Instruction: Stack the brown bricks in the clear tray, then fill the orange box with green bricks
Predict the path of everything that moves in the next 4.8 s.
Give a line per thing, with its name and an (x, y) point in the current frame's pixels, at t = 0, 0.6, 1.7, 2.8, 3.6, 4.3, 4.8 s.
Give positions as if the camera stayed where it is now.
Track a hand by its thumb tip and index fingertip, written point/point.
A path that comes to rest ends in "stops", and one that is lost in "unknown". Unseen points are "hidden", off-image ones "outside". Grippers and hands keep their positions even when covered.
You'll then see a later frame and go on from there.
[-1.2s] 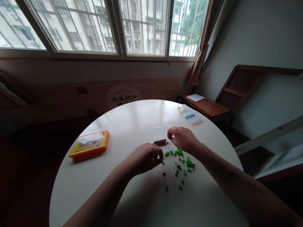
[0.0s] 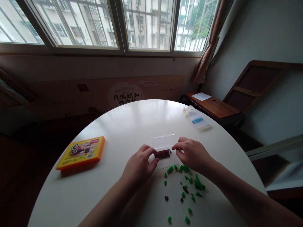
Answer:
left hand: (157, 160)/(158, 157) (156, 162)/(157, 153) (157, 162)/(158, 154) (157, 162)/(159, 155) (157, 162)/(159, 157) (158, 162)/(159, 157) (159, 168)/(155, 168)
right hand: (178, 150)/(172, 150) (174, 152)/(170, 153) (175, 152)/(170, 154) (177, 151)/(172, 152) (175, 152)/(172, 155) (174, 153)/(171, 154) (181, 163)/(175, 166)

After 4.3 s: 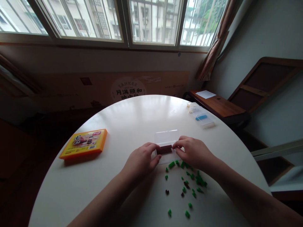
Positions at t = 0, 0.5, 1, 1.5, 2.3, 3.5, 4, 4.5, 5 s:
small brown brick: (187, 185) (187, 185) (187, 185) (187, 185) hidden (174, 150) (174, 152) (173, 151) (172, 149)
left hand: (159, 156)/(161, 152) (161, 163)/(156, 162) (164, 188)/(171, 193) (162, 187)/(170, 194) (162, 188)/(169, 194) (158, 155)/(158, 157) (157, 153)/(157, 155) (158, 155)/(158, 150) (158, 156)/(160, 150)
right hand: (176, 148)/(172, 149) (183, 158)/(177, 161) (206, 175)/(199, 181) (201, 180)/(196, 185) (191, 185)/(193, 184) (175, 151)/(175, 153) (176, 150)/(177, 150) (181, 150)/(174, 154) (179, 149)/(172, 150)

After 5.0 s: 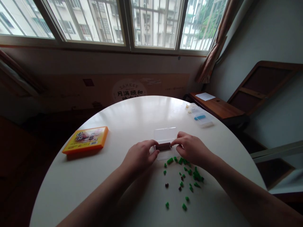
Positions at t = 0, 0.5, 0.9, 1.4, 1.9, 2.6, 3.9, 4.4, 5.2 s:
small brown brick: (167, 185) (167, 185) (167, 185) (167, 185) (167, 185) hidden (167, 154) (173, 147) (173, 149)
left hand: (157, 152)/(158, 147) (157, 152)/(158, 147) (157, 152)/(159, 147) (157, 152)/(159, 148) (157, 151)/(159, 145) (163, 183)/(169, 190) (168, 156)/(168, 157) (158, 148)/(157, 146) (158, 151)/(158, 147)
right hand: (177, 146)/(171, 147) (177, 146)/(171, 148) (176, 146)/(171, 148) (176, 146)/(171, 147) (181, 140)/(176, 144) (185, 139)/(179, 142) (170, 157)/(168, 156) (175, 147)/(174, 148) (178, 147)/(173, 149)

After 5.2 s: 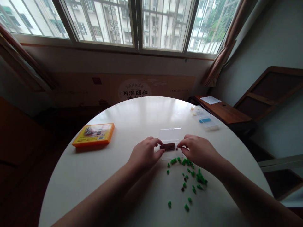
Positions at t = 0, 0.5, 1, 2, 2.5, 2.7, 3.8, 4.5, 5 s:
right hand: (182, 147)/(177, 149) (181, 147)/(176, 150) (181, 146)/(176, 149) (181, 147)/(176, 148) (187, 146)/(179, 147) (191, 163)/(184, 167) (189, 177)/(187, 183) (181, 150)/(179, 152) (178, 150)/(176, 152)

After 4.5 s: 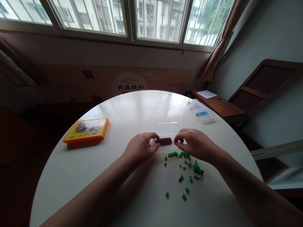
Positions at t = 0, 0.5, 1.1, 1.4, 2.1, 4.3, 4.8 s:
left hand: (158, 145)/(159, 140) (158, 145)/(159, 141) (158, 145)/(159, 142) (158, 145)/(159, 142) (158, 145)/(159, 143) (171, 176)/(179, 180) (172, 181)/(179, 188)

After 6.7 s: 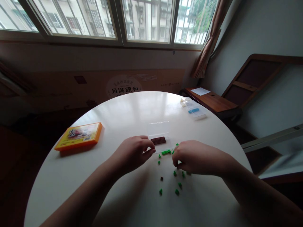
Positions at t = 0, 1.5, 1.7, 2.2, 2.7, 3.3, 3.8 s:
small brown brick: (177, 167) (172, 139) (169, 137) (169, 135) (166, 140) (166, 144) hidden
left hand: (153, 151)/(153, 154) (150, 143)/(151, 145) (151, 144)/(152, 145) (151, 144)/(150, 146) (149, 144)/(147, 144) stops
right hand: (183, 165)/(178, 170) (175, 140)/(172, 142) (172, 137)/(170, 139) (172, 135)/(170, 136) (168, 140)/(167, 142) (169, 143)/(167, 145) (171, 144)/(167, 148)

